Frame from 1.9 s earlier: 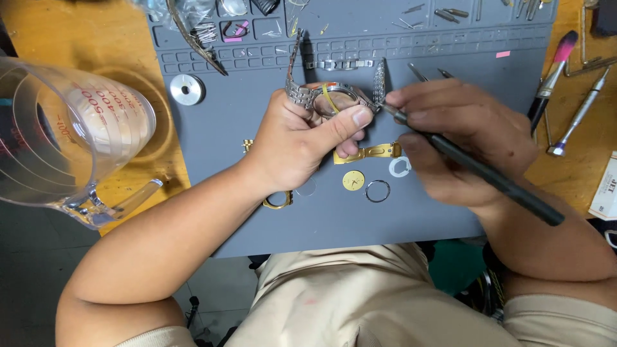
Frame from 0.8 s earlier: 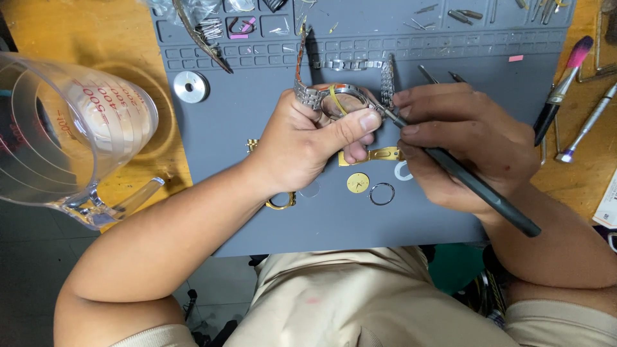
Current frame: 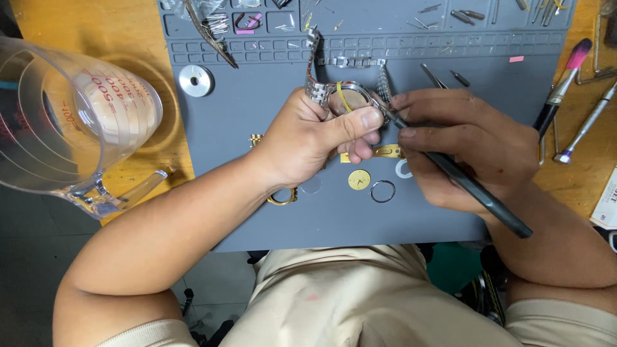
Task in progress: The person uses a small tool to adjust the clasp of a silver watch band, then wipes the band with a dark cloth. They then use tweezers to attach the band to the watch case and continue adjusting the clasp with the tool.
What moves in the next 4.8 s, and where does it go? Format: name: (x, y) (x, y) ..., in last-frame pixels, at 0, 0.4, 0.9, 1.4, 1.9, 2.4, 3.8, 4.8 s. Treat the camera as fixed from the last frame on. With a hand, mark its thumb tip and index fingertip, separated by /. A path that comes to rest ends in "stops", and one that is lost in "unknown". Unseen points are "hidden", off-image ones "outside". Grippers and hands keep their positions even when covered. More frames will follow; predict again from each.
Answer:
silver watch with metal link band: (351, 99) (352, 99) (359, 104) (362, 100) (360, 99) (356, 102) (360, 114) (357, 113)
dark gray pen-shaped screwdriver: (457, 173) (470, 179) (441, 152) (440, 147) (436, 148) (485, 165) (467, 191) (465, 191)
left hand: (375, 118)/(371, 130) (377, 120)/(372, 138) (381, 123)/(375, 146) (375, 111)/(359, 159) (382, 119)/(360, 159) (380, 121)/(355, 159) (377, 137)/(361, 165) (375, 137)/(353, 166)
right hand: (406, 135)/(406, 137) (445, 151)/(426, 143) (387, 145)/(400, 121) (392, 135)/(403, 117) (383, 132)/(400, 116) (466, 147)/(452, 117) (412, 168)/(424, 158) (413, 168)/(425, 161)

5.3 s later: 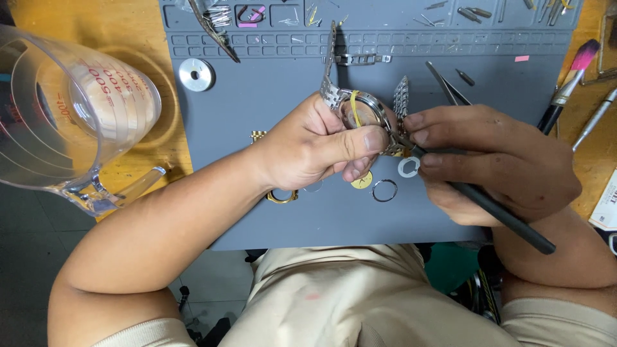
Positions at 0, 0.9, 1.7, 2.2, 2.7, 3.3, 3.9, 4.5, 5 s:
dark gray pen-shaped screwdriver: (472, 193) (479, 195) (491, 192) (481, 188) (478, 190) (472, 191) (466, 191) stops
left hand: (381, 137)/(359, 165) (384, 138)/(360, 167) (383, 140)/(368, 160) (379, 133)/(357, 166) (381, 132)/(353, 173) stops
right hand: (423, 168)/(424, 166) (419, 177)/(421, 165) (426, 167)/(427, 163) (417, 164)/(419, 158) (422, 170)/(424, 164) (423, 174)/(420, 164) (416, 170)/(417, 164) (412, 166)/(414, 160) (415, 165)/(414, 159)

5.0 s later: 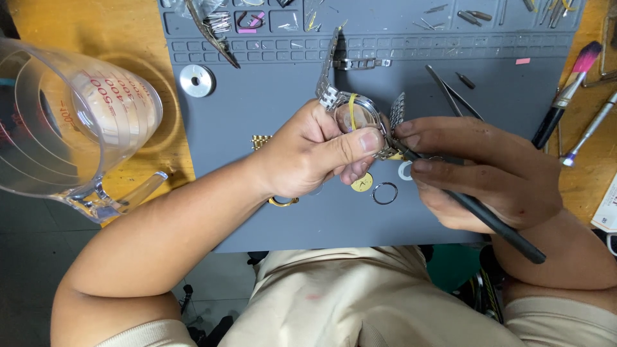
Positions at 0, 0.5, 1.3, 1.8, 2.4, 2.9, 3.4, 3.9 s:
silver watch with metal link band: (358, 115) (356, 117) (359, 120) (357, 121) (363, 128) (364, 137) (369, 130) (371, 131)
dark gray pen-shaped screwdriver: (463, 199) (460, 199) (470, 203) (480, 163) (444, 177) (442, 173) (443, 166) (453, 167)
left hand: (379, 136)/(349, 180) (379, 137)/(353, 177) (381, 142)/(355, 183) (381, 140)/(354, 181) (388, 147)/(397, 170) (389, 153)/(386, 175) (382, 143)/(384, 165) (379, 138)/(363, 166)
right hand: (415, 172)/(414, 167) (408, 164)/(412, 165) (432, 167)/(419, 167) (424, 179)/(430, 142) (396, 168)/(406, 139) (389, 169)/(400, 146) (393, 158)/(402, 135) (391, 151)/(402, 138)

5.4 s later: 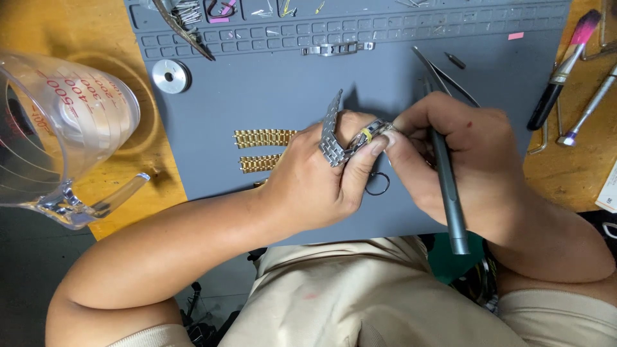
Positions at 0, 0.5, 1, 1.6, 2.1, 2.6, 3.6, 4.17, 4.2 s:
silver watch with metal link band: (365, 136) (367, 136) (370, 135) (374, 153) (363, 141) (359, 134) (374, 144) stops
dark gray pen-shaped screwdriver: (443, 168) (443, 168) (459, 165) (466, 171) (463, 173) (470, 167) (460, 181) stops
left hand: (373, 143)/(381, 136) (377, 145)/(384, 132) (379, 145)/(382, 138) (388, 156)/(386, 139) (377, 153)/(376, 153) (374, 142)/(336, 174) (386, 158)/(381, 159) (387, 156)/(389, 155) (387, 157)/(390, 155)
right hand: (389, 136)/(402, 138) (394, 136)/(405, 135) (396, 139)/(406, 141) (396, 144)/(407, 143) (393, 152)/(410, 142) (391, 152)/(406, 145) (398, 149)/(413, 146) (402, 151)/(417, 136) (402, 150)/(416, 137)

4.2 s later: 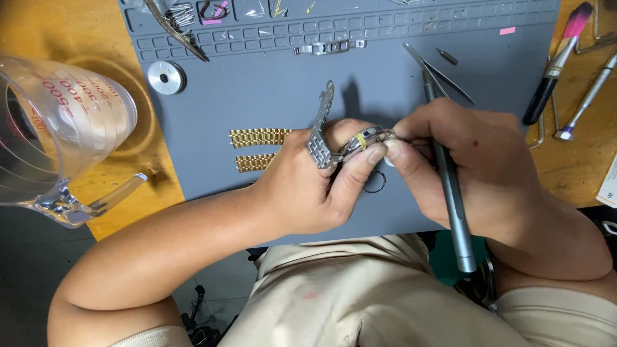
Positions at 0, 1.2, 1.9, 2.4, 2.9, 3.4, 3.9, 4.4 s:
silver watch with metal link band: (362, 140) (348, 136) (354, 136) (362, 133) (374, 127) (372, 136) (362, 121) (371, 119)
dark gray pen-shaped screwdriver: (446, 173) (450, 174) (447, 170) (450, 157) (461, 171) (440, 166) (437, 152) (431, 151)
left hand: (374, 151)/(378, 150) (361, 148)/(364, 158) (369, 148)/(371, 153) (376, 152)/(369, 148) (389, 205)/(311, 166) (383, 148)/(355, 138) (372, 127)/(349, 130) (374, 121)/(359, 125)
right hand: (392, 146)/(407, 133) (387, 144)/(401, 137) (388, 140)/(398, 138) (383, 139)/(393, 124) (406, 137)/(410, 131) (389, 141)/(395, 135) (390, 133)/(394, 130) (390, 130)/(397, 122)

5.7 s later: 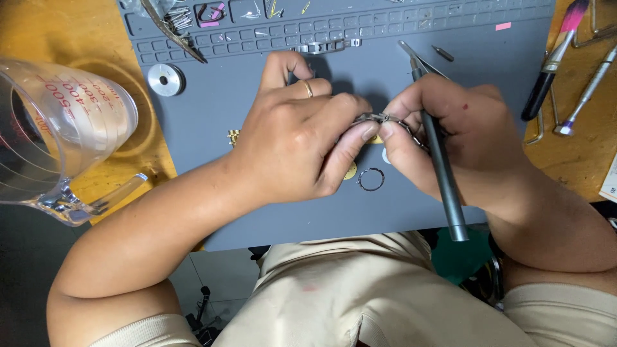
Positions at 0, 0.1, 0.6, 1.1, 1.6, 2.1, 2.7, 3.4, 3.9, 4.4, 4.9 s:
silver watch with metal link band: (364, 119) (362, 116) (357, 114) (365, 120) (370, 118) (372, 129) (375, 130) (358, 113) (351, 102) (350, 118) (353, 121)
dark gray pen-shaped screwdriver: (437, 151) (438, 152) (428, 151) (421, 149) (405, 149) (397, 148) (391, 153) (406, 128) (427, 118) (412, 134) (416, 136)
left hand: (367, 122)/(358, 122) (365, 120)/(358, 124) (364, 119)/(352, 128) (365, 121)/(357, 115) (371, 120)/(364, 112) (373, 128)/(365, 121) (379, 135)/(365, 115) (347, 113)/(368, 104) (353, 112)/(371, 83) (368, 121)/(369, 99) (369, 121)/(373, 103)
right hand: (386, 125)/(399, 128) (388, 125)/(399, 126) (387, 125)/(395, 121) (387, 124)/(394, 123) (387, 128)/(399, 113) (386, 136)/(398, 121) (389, 136)/(398, 125) (387, 114)/(392, 103) (396, 94)/(390, 94) (384, 111)/(387, 107) (392, 113)/(391, 104)

